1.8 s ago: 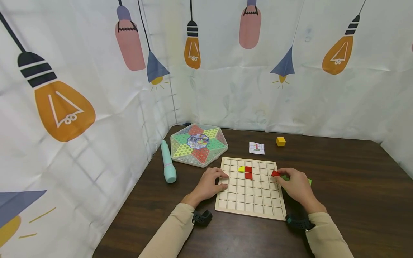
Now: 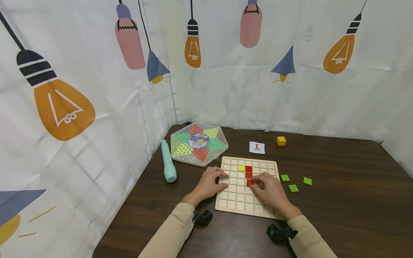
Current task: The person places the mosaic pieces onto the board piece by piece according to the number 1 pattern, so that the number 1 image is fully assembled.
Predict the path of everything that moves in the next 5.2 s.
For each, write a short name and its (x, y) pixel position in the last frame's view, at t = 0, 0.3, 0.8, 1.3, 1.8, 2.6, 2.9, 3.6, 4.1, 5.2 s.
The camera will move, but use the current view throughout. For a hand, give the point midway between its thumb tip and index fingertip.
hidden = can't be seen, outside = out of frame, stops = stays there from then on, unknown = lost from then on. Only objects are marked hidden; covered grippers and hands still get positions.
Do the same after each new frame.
right hand: (245, 186) (245, 185) (245, 185) (245, 184) (254, 178) (282, 173) (286, 174) (284, 177) stops

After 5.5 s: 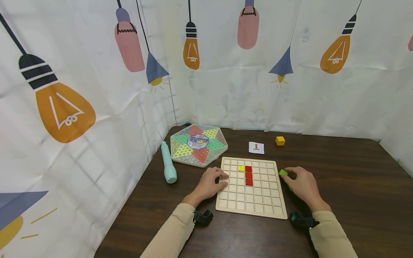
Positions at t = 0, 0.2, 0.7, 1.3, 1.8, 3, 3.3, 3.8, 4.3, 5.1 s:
green square mosaic tile: (283, 173) (282, 172) (274, 174) (265, 177) (253, 182) (243, 189) stops
right hand: (279, 174) (277, 174) (269, 177) (260, 180) (247, 185) (236, 193) (236, 192) (235, 191) (235, 190) (244, 186)

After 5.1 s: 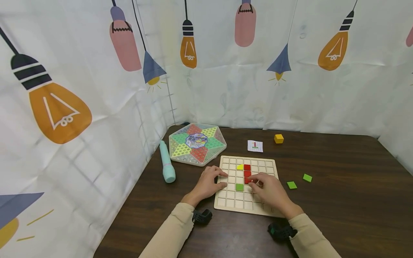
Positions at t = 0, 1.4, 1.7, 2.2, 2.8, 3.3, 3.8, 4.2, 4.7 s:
green square mosaic tile: (292, 185) (292, 185) (292, 185) (292, 185) (291, 184) (287, 181) (280, 179) (272, 180) (265, 182)
right hand: (243, 185) (279, 176) (283, 177) (288, 181) (287, 186) (283, 184) (276, 181) (267, 182) (260, 186)

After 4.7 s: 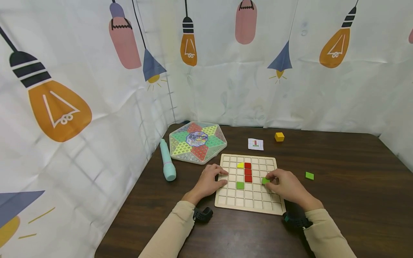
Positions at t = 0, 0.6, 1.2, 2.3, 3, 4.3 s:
green square mosaic tile: (265, 181) (261, 184) (257, 186) (249, 186) stops
right hand: (261, 184) (255, 187) (252, 190) (243, 190) (243, 189) (265, 177)

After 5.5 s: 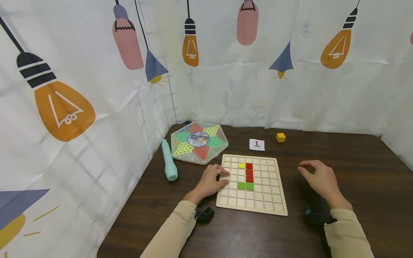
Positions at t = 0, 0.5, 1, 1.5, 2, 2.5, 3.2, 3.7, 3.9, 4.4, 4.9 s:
green square mosaic tile: (311, 175) (311, 175) (311, 175) (309, 177) (308, 177) (302, 174) (286, 174) (283, 173) (281, 174) (275, 176) (270, 179)
right hand: (296, 169) (301, 170) (307, 174) (306, 179) (304, 180) (298, 177) (281, 176) (278, 176) (276, 177) (269, 179) (264, 181)

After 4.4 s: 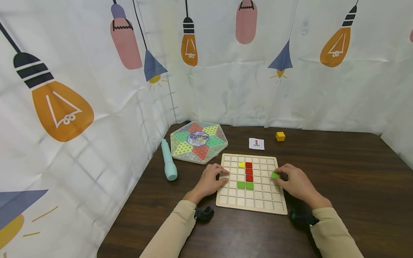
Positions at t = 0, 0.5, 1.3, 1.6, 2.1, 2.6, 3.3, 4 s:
green square mosaic tile: (275, 176) (270, 178) (264, 181) (261, 183) (259, 186) stops
right hand: (269, 178) (264, 180) (258, 184) (256, 186) (253, 189) (253, 190) (252, 190) (256, 183)

